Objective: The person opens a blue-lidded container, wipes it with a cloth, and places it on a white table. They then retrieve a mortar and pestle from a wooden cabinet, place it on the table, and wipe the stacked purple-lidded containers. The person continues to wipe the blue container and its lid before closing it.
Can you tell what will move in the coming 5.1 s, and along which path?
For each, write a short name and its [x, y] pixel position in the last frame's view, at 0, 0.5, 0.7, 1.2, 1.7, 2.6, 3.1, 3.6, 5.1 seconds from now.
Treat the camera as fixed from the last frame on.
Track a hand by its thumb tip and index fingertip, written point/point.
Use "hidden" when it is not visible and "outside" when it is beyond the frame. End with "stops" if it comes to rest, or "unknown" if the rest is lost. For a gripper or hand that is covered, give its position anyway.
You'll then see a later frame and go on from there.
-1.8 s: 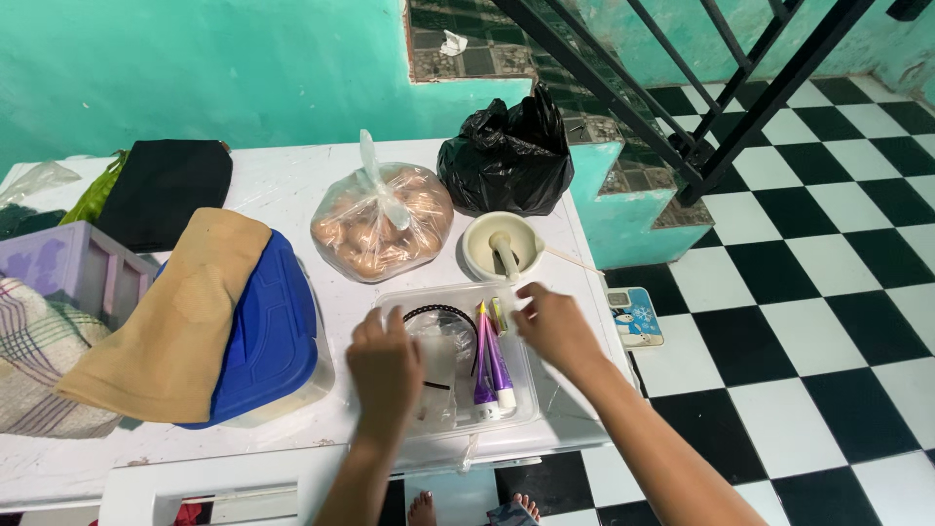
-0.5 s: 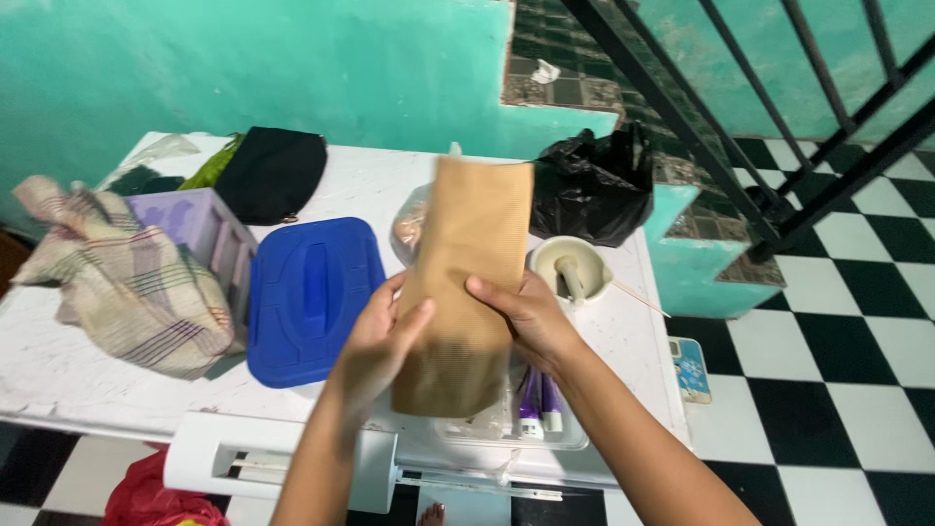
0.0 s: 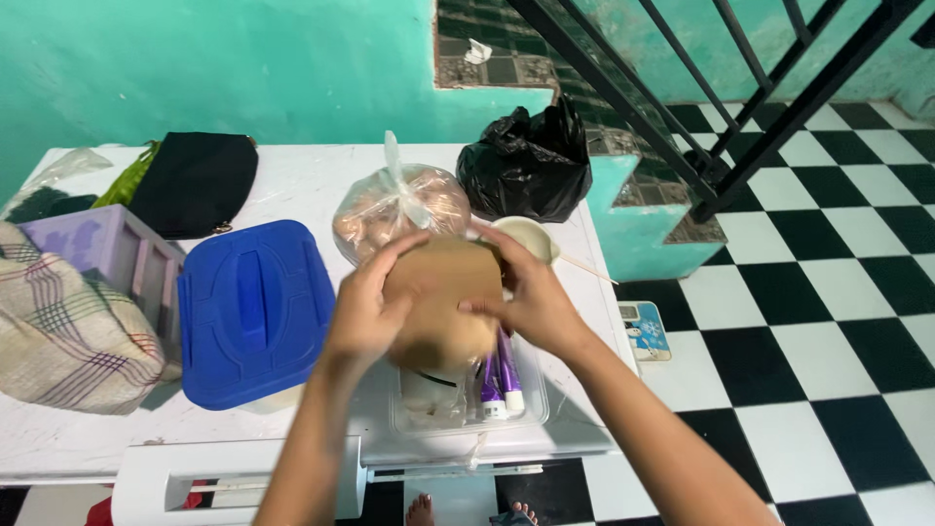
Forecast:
tan cloth: [443, 300] [450, 356] [448, 340] [455, 340] [456, 341] [452, 387] [452, 387] [430, 464] outside
white mortar with pestle: [523, 241] [523, 241] [523, 241] [523, 241] [515, 234] [456, 334] [450, 336] [413, 402] outside
clear plastic tray of toiletries: [465, 389] [465, 389] [465, 389] [465, 389] [465, 389] [465, 389] [469, 378] [432, 479] hidden
left hand: [432, 282]/[414, 221] [452, 409]/[444, 354] [463, 390]/[461, 347] [470, 349]/[469, 320] [473, 352]/[474, 331] [426, 333]/[384, 312] [387, 341]/[389, 356] [346, 432]/[356, 446] outside
right hand: [465, 304]/[479, 229] [469, 405]/[459, 354] [459, 397]/[470, 376] [548, 264]/[557, 262] [545, 243]/[534, 246] [501, 319]/[511, 308] [512, 319]/[519, 333] [478, 361]/[490, 378] outside

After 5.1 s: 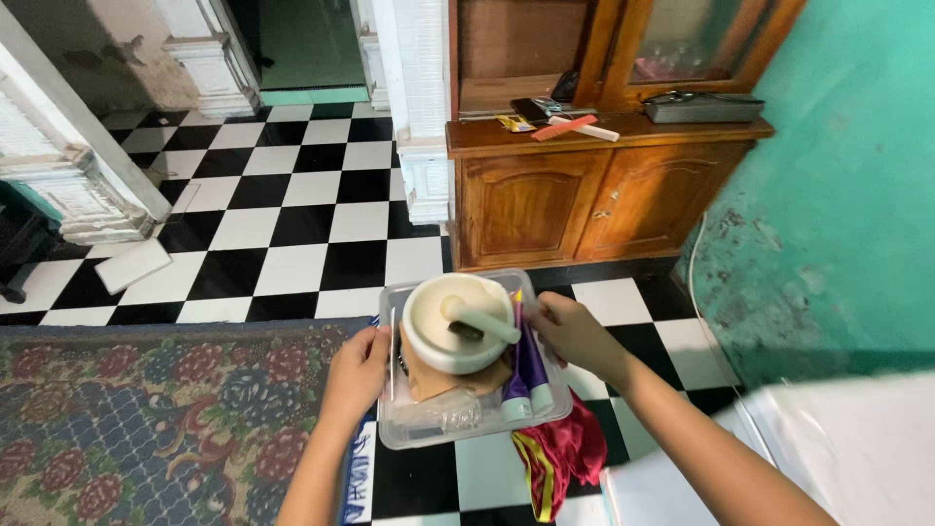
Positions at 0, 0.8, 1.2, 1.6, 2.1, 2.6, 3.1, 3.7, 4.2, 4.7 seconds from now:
tan cloth: [450, 381] [451, 142] [477, 96] [484, 59] [494, 66] [504, 61] hidden hidden hidden hidden
white mortar with pestle: [457, 321] [467, 125] [490, 91] [492, 56] [503, 68] [515, 65] [522, 52] [522, 52] hidden hidden
clear plastic tray of toiletries: [467, 359] [463, 121] [486, 79] [494, 40] [504, 44] [508, 39] [514, 22] [529, 9] hidden hidden
left hand: [386, 330]/[387, 348] [419, 111]/[416, 123] [455, 75]/[451, 81] [462, 51]/[458, 53] [475, 64]/[472, 68] [488, 72]/[487, 69] [500, 67]/[502, 56] [604, 124]/[611, 125] [716, 246]/[734, 253] [867, 387]/[897, 399]
right hand: [525, 313]/[540, 329] [510, 119]/[517, 125] [525, 90]/[529, 91] [524, 44]/[527, 47] [532, 46]/[533, 45] [539, 51]/[551, 39] [533, 47]/[538, 41] [607, 107]/[620, 103] [736, 276]/[759, 285] outside

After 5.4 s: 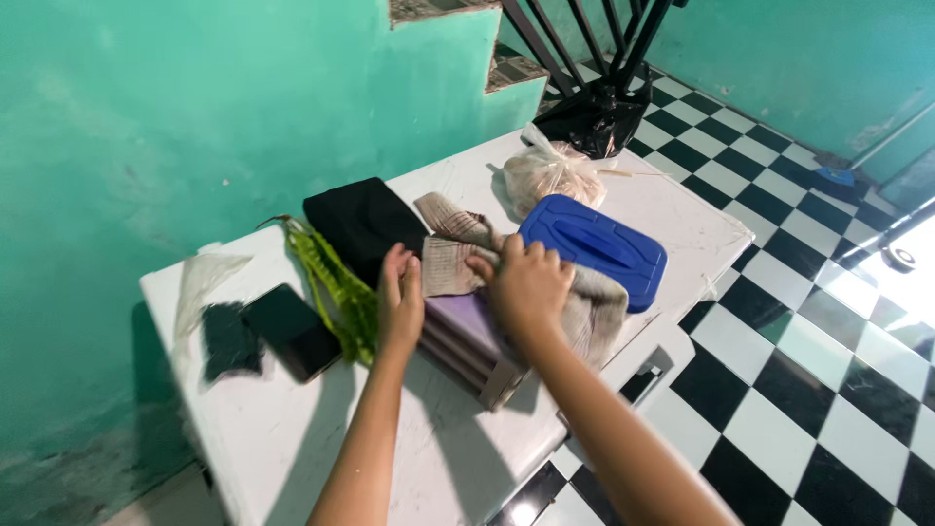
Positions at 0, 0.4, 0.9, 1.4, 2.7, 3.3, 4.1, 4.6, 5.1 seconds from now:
plaid dish towel: [533, 285] [506, 296] [524, 339] [496, 288] [507, 332] [440, 390] [472, 429] [489, 443] [469, 438]
purple mini drawer box: [470, 336] [474, 312] [486, 302] [458, 348] [498, 291] [479, 300] [482, 308] [488, 313] [490, 316]
left hand: [413, 267]/[397, 250] [416, 284]/[402, 273] [397, 285]/[400, 284] [395, 286]/[399, 285] [420, 283]/[402, 269] [398, 363]/[368, 349] [444, 360]/[437, 353] [470, 383]/[454, 368] [455, 377]/[440, 359]
right hand: [466, 257]/[516, 248] [425, 274]/[435, 225] [481, 333]/[502, 277] [433, 285]/[436, 235] [472, 345]/[456, 319] [442, 297]/[431, 269] [448, 285]/[442, 251] stops

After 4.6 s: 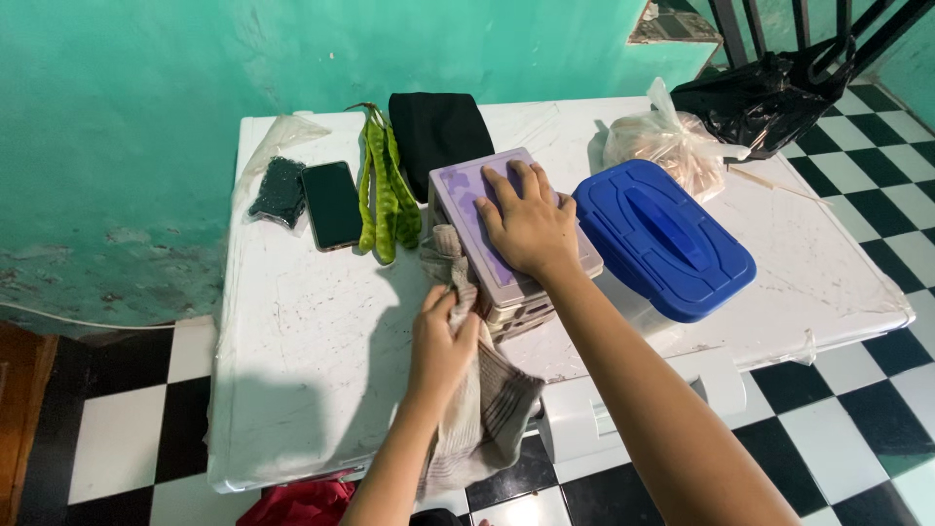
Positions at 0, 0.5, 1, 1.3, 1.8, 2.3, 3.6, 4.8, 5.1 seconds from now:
plaid dish towel: [470, 380] [455, 369] [447, 335] [462, 377] [455, 415] [438, 352] [441, 362] [455, 387] [450, 377]
left hand: [473, 313]/[463, 293] [461, 303]/[454, 280] [439, 263]/[440, 236] [441, 300]/[436, 279] [450, 318]/[449, 305] [433, 267]/[437, 245] [434, 273]/[420, 250] [445, 311]/[445, 307] [448, 278]/[449, 255]
right hand: [481, 201]/[490, 167] [483, 202]/[491, 167] [483, 204]/[493, 170] [482, 202]/[491, 167] [482, 200]/[481, 170] [443, 224]/[486, 161] [446, 221]/[478, 164] [450, 234]/[473, 170] [451, 233]/[472, 169]

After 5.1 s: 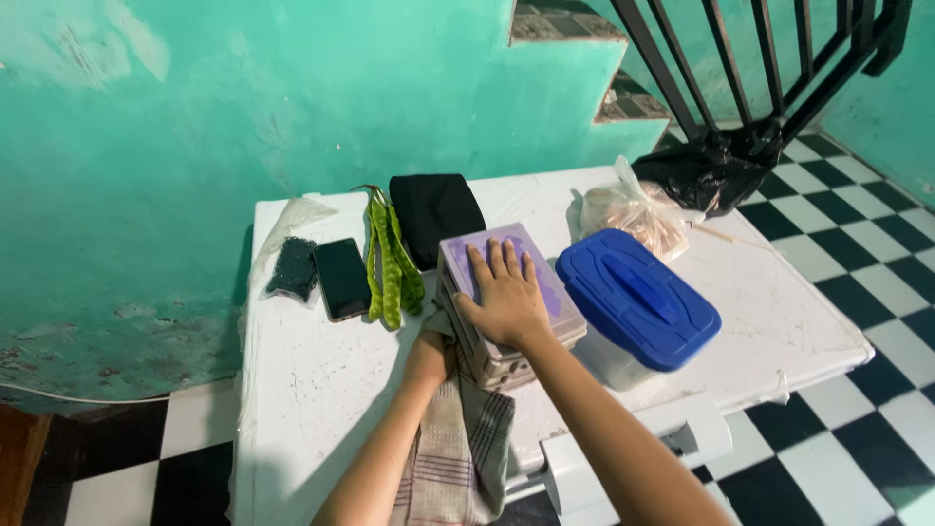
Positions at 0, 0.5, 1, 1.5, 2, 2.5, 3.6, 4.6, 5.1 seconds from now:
plaid dish towel: [460, 431] [458, 450] [420, 478] [426, 439] [436, 418] [667, 338] [607, 377] [589, 400] [573, 435]
purple mini drawer box: [507, 304] [505, 308] [508, 312] [510, 310] [539, 311] [543, 316] [509, 306] [527, 317] [525, 313]
left hand: [454, 336]/[453, 315] [454, 367]/[451, 363] [450, 390]/[440, 387] [435, 360]/[435, 355] [424, 363]/[436, 365] [578, 243]/[545, 226] [507, 275]/[479, 227] [559, 289]/[537, 246] [558, 276]/[534, 243]
right hand: [459, 297]/[474, 242] [460, 302]/[474, 245] [459, 297]/[477, 243] [459, 298]/[478, 245] [490, 290]/[478, 266] [669, 271]/[698, 235] [559, 341]/[539, 306] [557, 301]/[552, 280] [547, 353]/[543, 335]

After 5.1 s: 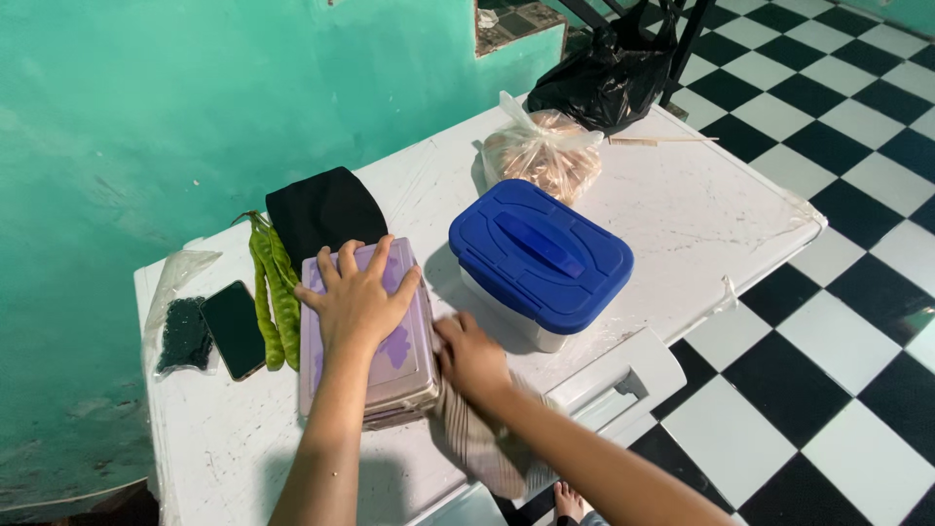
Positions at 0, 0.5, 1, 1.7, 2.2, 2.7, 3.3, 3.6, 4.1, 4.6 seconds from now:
plaid dish towel: [489, 431] [508, 428] [512, 447] [522, 431] [482, 339] [492, 379] [404, 337] [433, 289] [390, 342] [378, 339]
purple mini drawer box: [367, 336] [374, 333] [377, 341] [374, 340] [369, 335] [366, 337] [326, 354] [326, 354] [341, 332] [343, 324]
left hand: [416, 273]/[386, 241] [418, 272]/[389, 241] [418, 276]/[385, 244] [414, 279]/[385, 245] [316, 301]/[317, 299] [310, 300]/[317, 296] [335, 306]/[308, 277] [394, 278]/[380, 252] [368, 355]/[311, 289] [344, 310]/[315, 287]
right hand: [446, 350]/[439, 331] [462, 362]/[441, 342] [450, 362]/[449, 338] [441, 350]/[446, 338] [381, 338]/[362, 315] [372, 338]/[375, 316] [366, 209]/[351, 212] [399, 153]/[358, 161] [345, 331]/[394, 252] [351, 388]/[372, 267]

